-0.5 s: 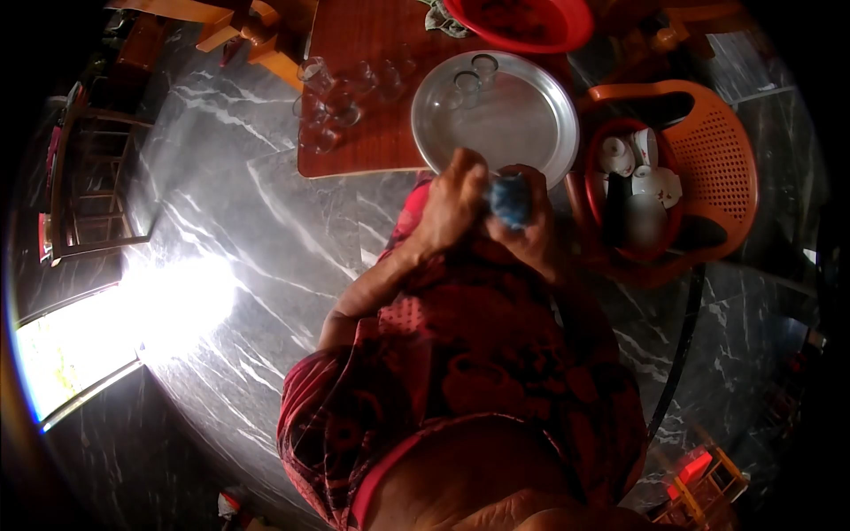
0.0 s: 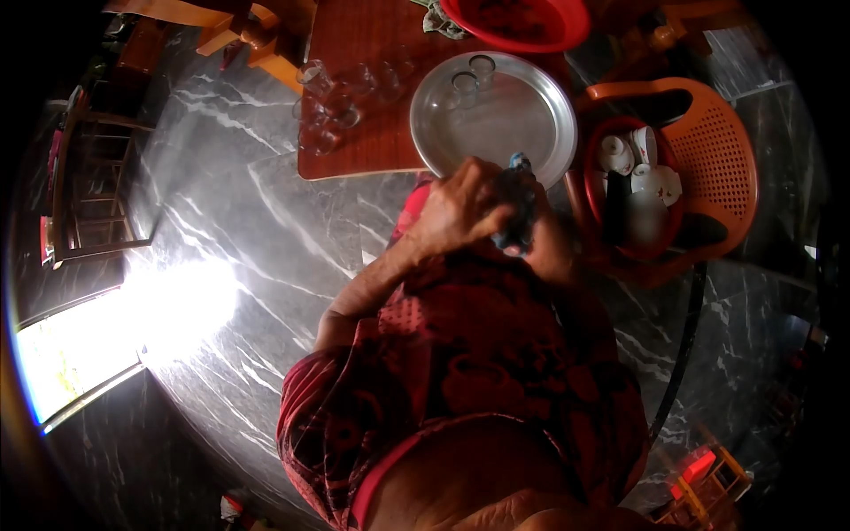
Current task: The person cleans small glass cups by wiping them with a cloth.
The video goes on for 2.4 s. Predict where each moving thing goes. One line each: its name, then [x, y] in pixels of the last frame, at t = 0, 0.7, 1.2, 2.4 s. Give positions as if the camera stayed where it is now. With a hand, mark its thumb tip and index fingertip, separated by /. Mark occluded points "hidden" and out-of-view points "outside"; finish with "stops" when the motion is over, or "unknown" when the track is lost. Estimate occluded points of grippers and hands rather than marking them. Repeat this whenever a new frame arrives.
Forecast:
small clear glass cup: [505, 202] [491, 180] [506, 219] [510, 202]
blue patterned cloth: [517, 204] [520, 195] [530, 176] [502, 223]
left hand: [509, 212]/[494, 171] [504, 212]/[494, 168] [494, 220]/[512, 188] [494, 198]/[493, 197]
right hand: [536, 171]/[497, 185] [517, 191]/[517, 172] [546, 165]/[521, 166] [504, 213]/[511, 171]

